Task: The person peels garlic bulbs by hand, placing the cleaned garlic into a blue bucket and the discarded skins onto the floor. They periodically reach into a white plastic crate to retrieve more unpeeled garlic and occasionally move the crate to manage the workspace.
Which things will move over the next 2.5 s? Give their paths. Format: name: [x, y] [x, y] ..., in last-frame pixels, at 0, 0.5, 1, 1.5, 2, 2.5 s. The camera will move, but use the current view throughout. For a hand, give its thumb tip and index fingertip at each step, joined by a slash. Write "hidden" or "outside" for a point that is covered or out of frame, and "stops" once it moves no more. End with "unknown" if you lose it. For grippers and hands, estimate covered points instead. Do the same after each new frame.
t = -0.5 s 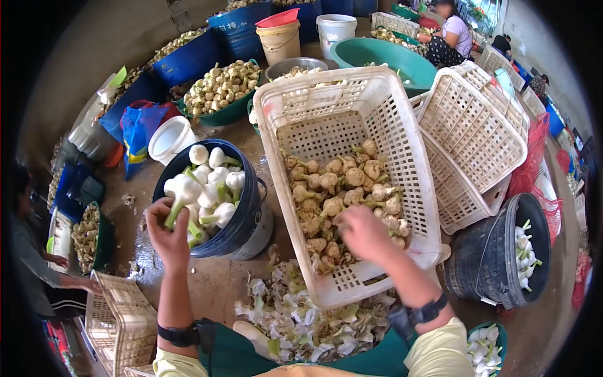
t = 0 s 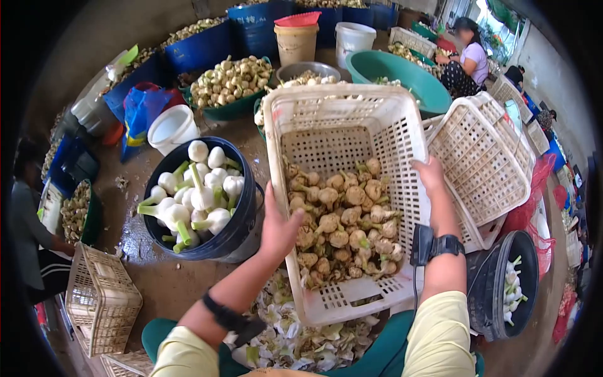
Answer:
white plastic crate of unpeeled garlic: [345, 196] [370, 222] [350, 195] [346, 171] [343, 181] [343, 181]
left hand: [298, 209]/[272, 185] [298, 264]/[287, 235] [276, 219]/[264, 194] [267, 267]/[273, 249] outside outside
right hand: [413, 162]/[413, 154] [454, 222]/[456, 215] [433, 195]/[434, 186] [345, 218]/[345, 211] outside outside

